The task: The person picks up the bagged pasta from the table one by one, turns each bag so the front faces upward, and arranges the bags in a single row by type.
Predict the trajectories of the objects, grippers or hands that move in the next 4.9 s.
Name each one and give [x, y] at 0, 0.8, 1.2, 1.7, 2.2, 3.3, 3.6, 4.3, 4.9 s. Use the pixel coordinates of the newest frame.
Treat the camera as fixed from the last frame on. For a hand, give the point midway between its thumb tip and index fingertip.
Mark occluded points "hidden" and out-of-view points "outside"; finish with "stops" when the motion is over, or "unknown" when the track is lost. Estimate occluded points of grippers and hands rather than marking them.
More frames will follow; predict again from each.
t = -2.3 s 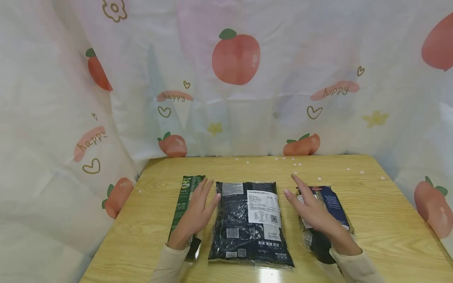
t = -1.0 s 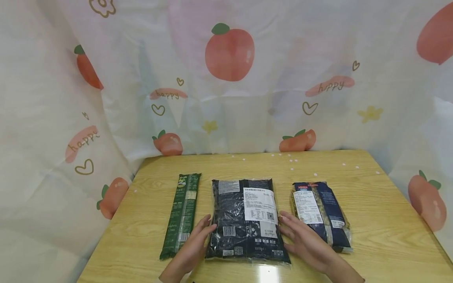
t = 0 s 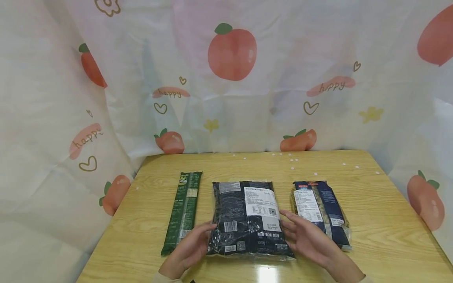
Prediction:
large black bag of penne pasta: [248, 219] [247, 217] [247, 217] [247, 220] [246, 219] [265, 216] [272, 214] [283, 209] [262, 204]
left hand: [223, 221] [231, 225] [230, 224] [228, 226] [224, 220] [247, 219] [253, 218] [264, 215] [252, 215]
right hand: [291, 211] [286, 214] [286, 216] [280, 214] [282, 214] [299, 207] [304, 203] [308, 195] [280, 191]

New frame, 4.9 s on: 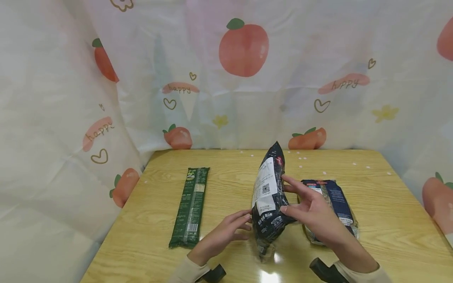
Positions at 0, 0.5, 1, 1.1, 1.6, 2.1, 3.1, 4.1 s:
large black bag of penne pasta: [270, 201] [258, 202] [252, 203] [249, 203] [237, 212] [236, 213] stops
left hand: [259, 211] [246, 203] [241, 204] [239, 203] [228, 211] [231, 220] [229, 224] [229, 225]
right hand: [289, 189] [266, 189] [256, 193] [255, 197] [254, 209] [256, 211] [268, 211] [276, 212]

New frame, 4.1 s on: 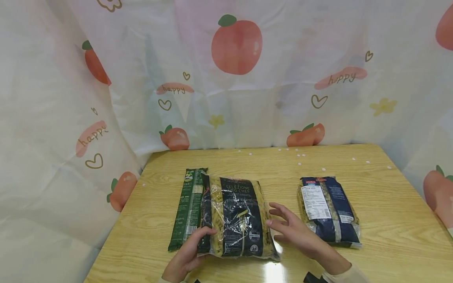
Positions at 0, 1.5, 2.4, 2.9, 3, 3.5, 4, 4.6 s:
large black bag of penne pasta: [236, 217] [239, 218] [242, 218] [248, 220] [249, 220] [251, 218] [253, 207] [254, 196]
left hand: [228, 226] [224, 225] [229, 227] [232, 226] [233, 227] [234, 223] [236, 213] [238, 202]
right hand: [275, 212] [274, 215] [277, 215] [285, 218] [287, 220] [287, 222] [288, 210] [288, 198]

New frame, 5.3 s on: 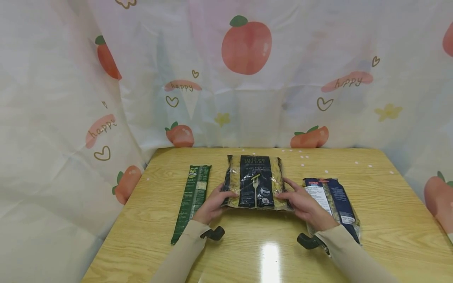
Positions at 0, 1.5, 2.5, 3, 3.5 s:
left hand: [239, 189] [237, 183] [238, 181] [253, 184] [277, 198]
right hand: [287, 185] [287, 185] [306, 181] [329, 188] [355, 195]

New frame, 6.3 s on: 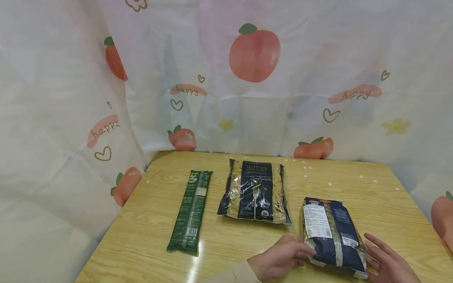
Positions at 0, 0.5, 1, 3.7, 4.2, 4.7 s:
blue Agnesi pasta bag: [333, 235] [331, 236] [332, 237] [352, 241] [361, 241] [355, 238]
left hand: [319, 250] [321, 246] [323, 246] [331, 244] [341, 249] [341, 252]

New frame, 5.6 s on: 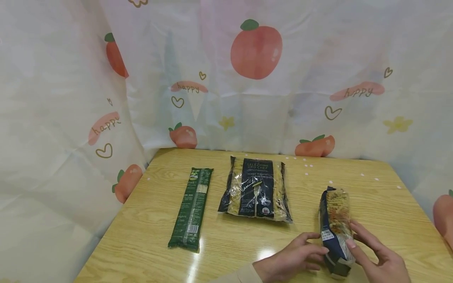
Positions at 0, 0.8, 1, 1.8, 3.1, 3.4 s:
blue Agnesi pasta bag: [337, 230] [321, 228] [314, 228] [319, 229] [323, 230] [324, 232]
left hand: [331, 241] [330, 241] [331, 244] [331, 246] [328, 245] [321, 236]
right hand: [356, 227] [343, 232] [340, 233] [354, 236] [357, 238] [358, 240]

